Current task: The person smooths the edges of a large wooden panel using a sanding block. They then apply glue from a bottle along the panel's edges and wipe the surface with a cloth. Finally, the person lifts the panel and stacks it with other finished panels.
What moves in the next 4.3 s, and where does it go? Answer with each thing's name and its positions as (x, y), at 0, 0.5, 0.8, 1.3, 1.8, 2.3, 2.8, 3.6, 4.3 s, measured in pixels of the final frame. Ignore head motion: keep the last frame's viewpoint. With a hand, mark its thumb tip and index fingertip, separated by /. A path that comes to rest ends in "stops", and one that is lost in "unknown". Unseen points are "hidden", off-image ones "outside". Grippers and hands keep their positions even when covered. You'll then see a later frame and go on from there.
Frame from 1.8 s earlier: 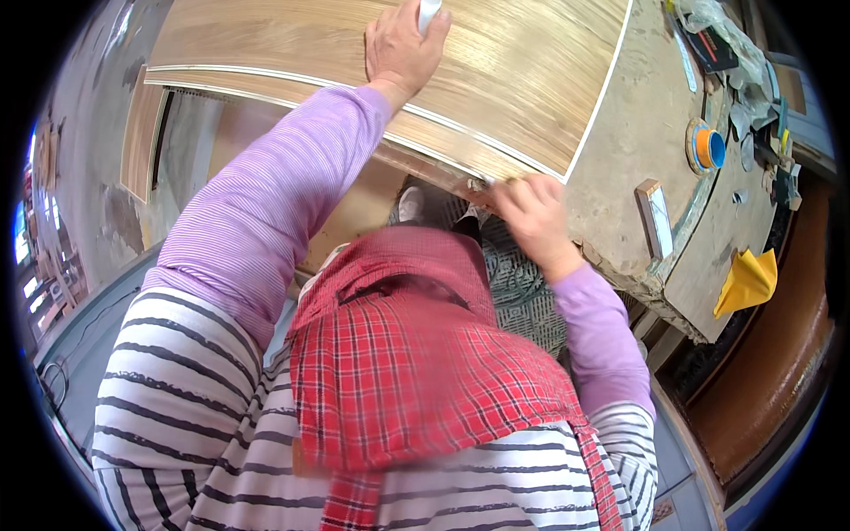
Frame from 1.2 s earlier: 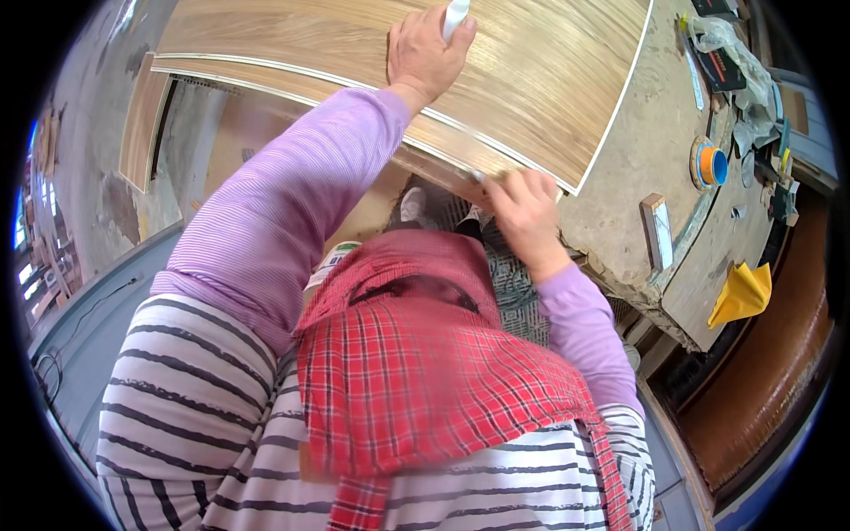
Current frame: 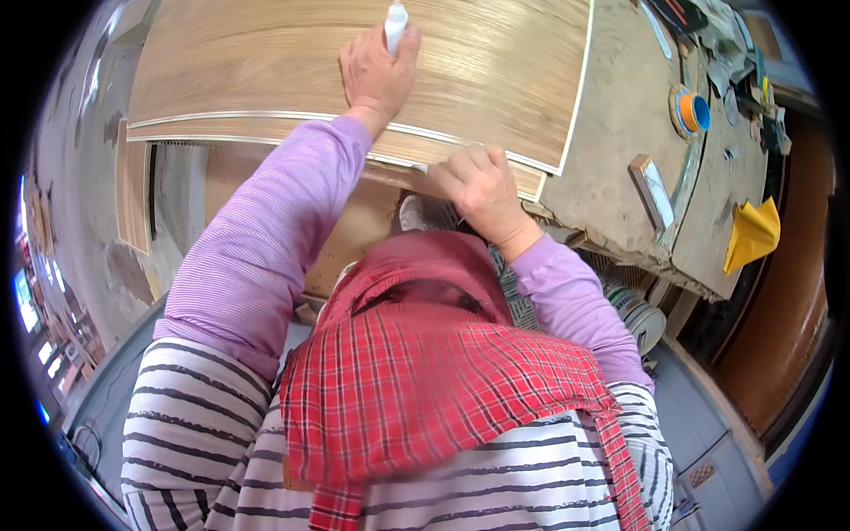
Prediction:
white glue bottle: (396, 28) (390, 30) (472, 48) (700, 112) (690, 113) (701, 113) stops
small folded piece of sandpaper: (422, 169) (601, 227) (694, 152) (684, 148) (675, 145) stops
large white-edged wooden panel: (365, 56) (365, 56) (365, 56) (365, 56) (355, 4) (334, 3) (328, 3) (325, 14) (375, 14)
second large white-edged wooden panel: (356, 85) (356, 85) (356, 85) (356, 85) (356, 85) (356, 85) (356, 85) (315, 21) (369, 24)
left hand: (415, 28)/(398, 36) (405, 40)/(395, 32) (487, 66)/(486, 60) (526, 123)/(525, 97) (303, 110)/(292, 100) (174, 128)/(160, 128) (158, 111)/(159, 115) (148, 126)/(151, 127) (462, 52)/(463, 17)
right hand: (446, 183)/(443, 174) (610, 242)/(615, 236) (638, 154)/(664, 130) (675, 106)/(680, 105) (678, 114)/(696, 114) (547, 133)/(579, 125) (553, 135)/(567, 128) (530, 131)/(554, 125) (626, 193)/(659, 167)

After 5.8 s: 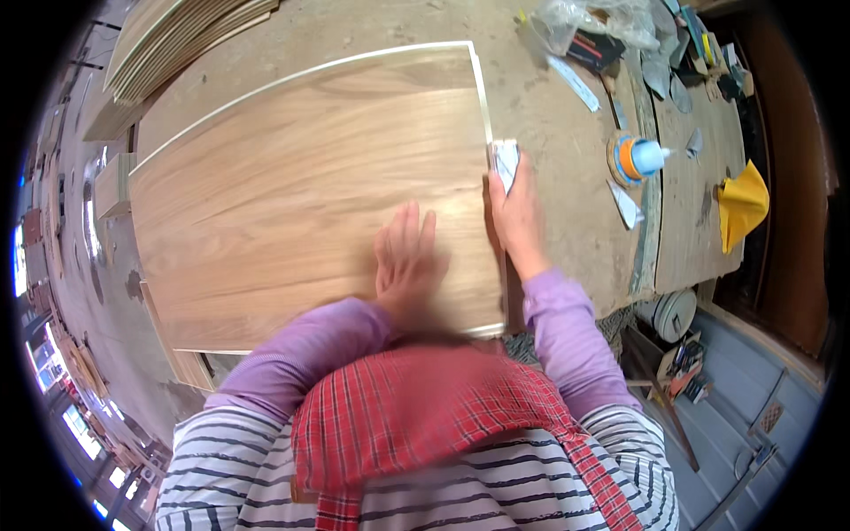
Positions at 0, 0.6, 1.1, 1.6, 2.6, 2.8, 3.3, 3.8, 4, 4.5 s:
wooden sanding block: (505, 170) (492, 120) (529, 327) (512, 220) (532, 340) (524, 345) (515, 331) (511, 331) (509, 301) (483, 42)
large white-edged wooden panel: (319, 199) (319, 199) (319, 199) (319, 199) (319, 199) (321, 200) (302, 201) stops
left hand: (445, 257)/(431, 216) (439, 246)/(425, 206) (444, 232)/(429, 194) (442, 246)/(427, 206) (477, 261)/(499, 239) (484, 265)/(500, 245) (444, 259)/(446, 221) (443, 270)/(444, 228) (445, 275)/(446, 230) (444, 288)/(445, 244)
right hand: (491, 180)/(522, 155) (479, 124)/(507, 104) (517, 326)/(544, 301) (498, 223)/(527, 195) (529, 328)/(543, 312) (517, 334)/(539, 312) (505, 329)/(528, 304) (500, 335)/(525, 311) (496, 305)/(526, 281) (471, 52)/(498, 48)

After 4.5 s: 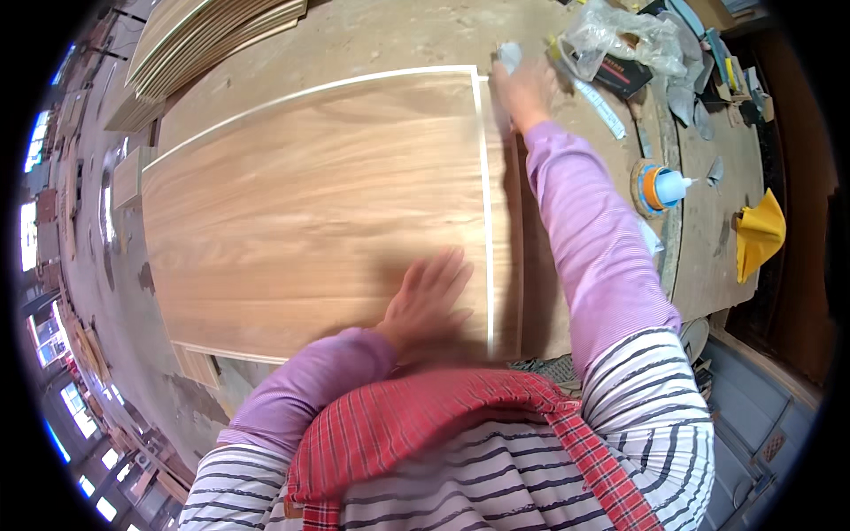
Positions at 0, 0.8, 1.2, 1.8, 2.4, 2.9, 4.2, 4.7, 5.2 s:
wooden sanding block: (510, 62) (536, 357) (531, 306) (509, 58) (538, 355) (530, 344) (528, 361) (489, 333) (502, 328)
large white-edged wooden panel: (319, 219) (319, 219) (319, 219) (319, 219) (319, 219) (319, 219) (319, 219) (320, 223) (328, 240)
second large white-edged wooden panel: (344, 223) (344, 223) (344, 223) (344, 223) (344, 223) (344, 223) (344, 223) (335, 238) (331, 258)
left hand: (463, 309)/(466, 266) (468, 282)/(469, 242) (466, 291)/(468, 250) (462, 298)/(465, 257) (466, 278)/(468, 240) (466, 285)/(468, 245) (462, 277)/(465, 239) (188, 261)/(178, 256) (177, 276)/(179, 281)
right hand: (497, 71)/(524, 68) (520, 362)/(552, 342) (516, 314)/(548, 289) (496, 74)/(523, 64) (521, 361)/(552, 340) (517, 351)/(544, 325) (516, 366)/(544, 343) (485, 329)/(506, 304) (493, 321)/(513, 306)

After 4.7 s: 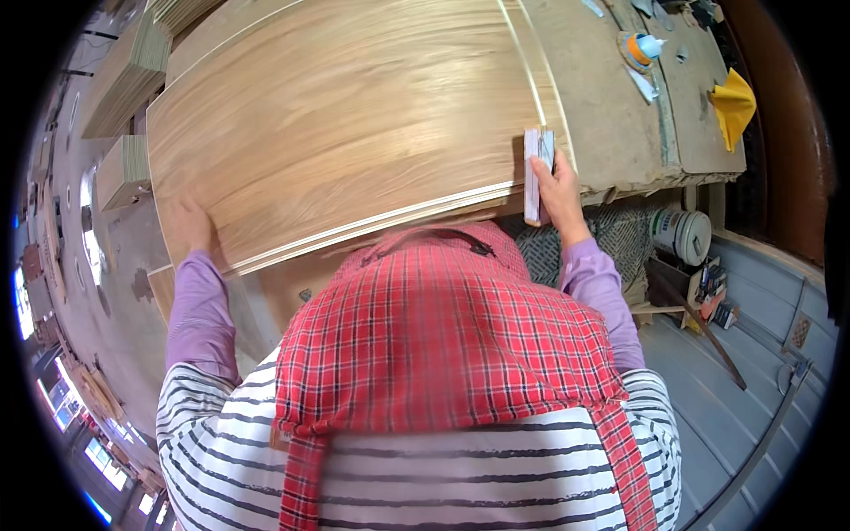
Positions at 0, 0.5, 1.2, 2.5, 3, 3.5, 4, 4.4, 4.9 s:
wooden sanding block: (538, 170) (548, 167) (575, 158) (584, 175) (446, 216) (513, 190) (299, 265) (238, 283) (514, 189)
large white-edged wooden panel: (348, 113) (353, 137) (359, 135) (361, 123) stops
second large white-edged wooden panel: (368, 119) (365, 143) (356, 140) hidden hidden (395, 136) stops
left hand: (195, 197)/(183, 199) (181, 228)/(182, 238) (203, 218)/(196, 233) (344, 204)/(309, 142) (348, 206)/(311, 143) (231, 254)/(222, 205) (237, 250)/(235, 212) (231, 228)/(242, 205) (253, 236)/(242, 203)
right hand: (535, 160)/(546, 142) (539, 158)/(551, 146) (573, 150)/(580, 136) (591, 191)/(577, 166) (445, 229)/(427, 208) (516, 208)/(495, 183) (308, 278)/(278, 259) (246, 294)/(226, 276) (529, 188)/(513, 171)

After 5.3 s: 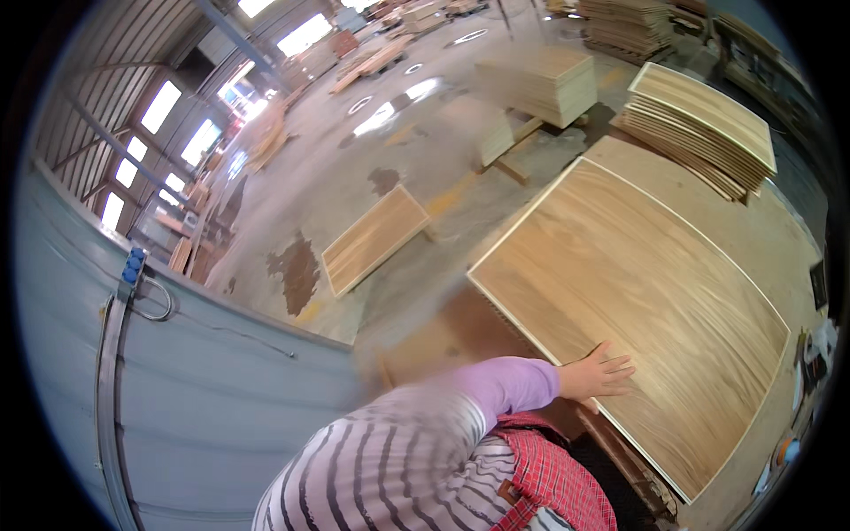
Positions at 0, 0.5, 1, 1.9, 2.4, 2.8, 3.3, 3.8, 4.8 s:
wooden sanding block: (657, 495) (662, 525) (684, 495) (687, 507) (679, 499) (611, 421) (630, 449) (643, 455) (520, 332)
large white-edged wooden panel: (635, 305) (635, 305) (653, 332) (641, 328) stops
left hand: (590, 413)/(625, 387) (581, 402)/(615, 388) (586, 380)/(620, 373) (562, 334)/(601, 308) (562, 337)/(602, 313) (568, 332)/(610, 310) (567, 343)/(607, 317) (508, 269)/(541, 259) (523, 283)/(555, 276)
right hand: outside/(689, 527) (654, 529)/(677, 511) (675, 508)/(693, 488) (676, 520)/(694, 499) (664, 510)/(681, 487) (604, 419)/(611, 402) (615, 451)/(628, 431) (629, 464)/(645, 440) (510, 335)/(516, 313)

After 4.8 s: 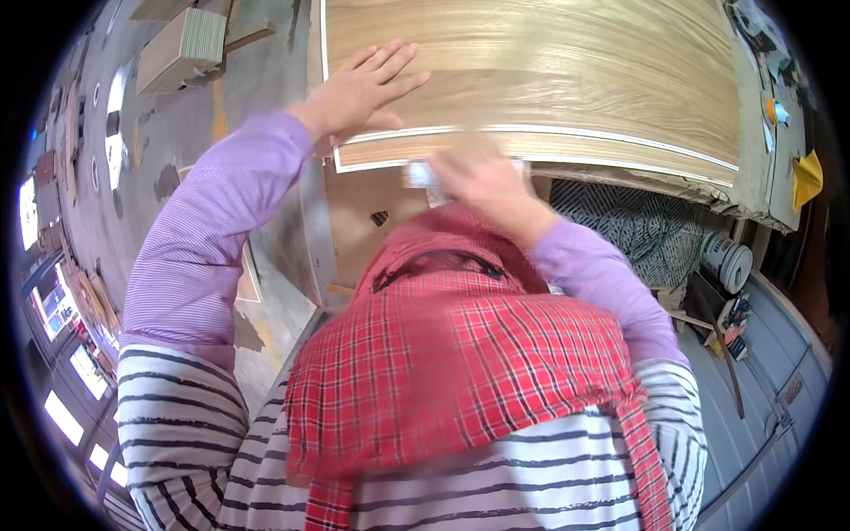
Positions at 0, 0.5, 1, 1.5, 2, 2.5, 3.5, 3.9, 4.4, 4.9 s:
wooden sanding block: (462, 174) (708, 240) (695, 207) (693, 203) (644, 215) (694, 206) (641, 193) (483, 180) (329, 231) (421, 330)
left hand: (396, 119)/(426, 76) (416, 111)/(443, 60) (445, 101)/(474, 62) (448, 104)/(475, 66) (480, 101)/(508, 67) (450, 105)/(480, 69) (474, 103)/(498, 67) (506, 103)/(526, 65) (479, 108)/(508, 77) (392, 106)/(415, 73)
right hand: (453, 187)/(435, 161) (716, 223)/(710, 222) (721, 201)/(709, 205) (719, 194)/(710, 207) (678, 215)/(667, 206) (718, 209)/(707, 208) (669, 186)/(664, 197) (511, 175)/(531, 194) (349, 231)/(368, 225) (415, 327)/(421, 325)

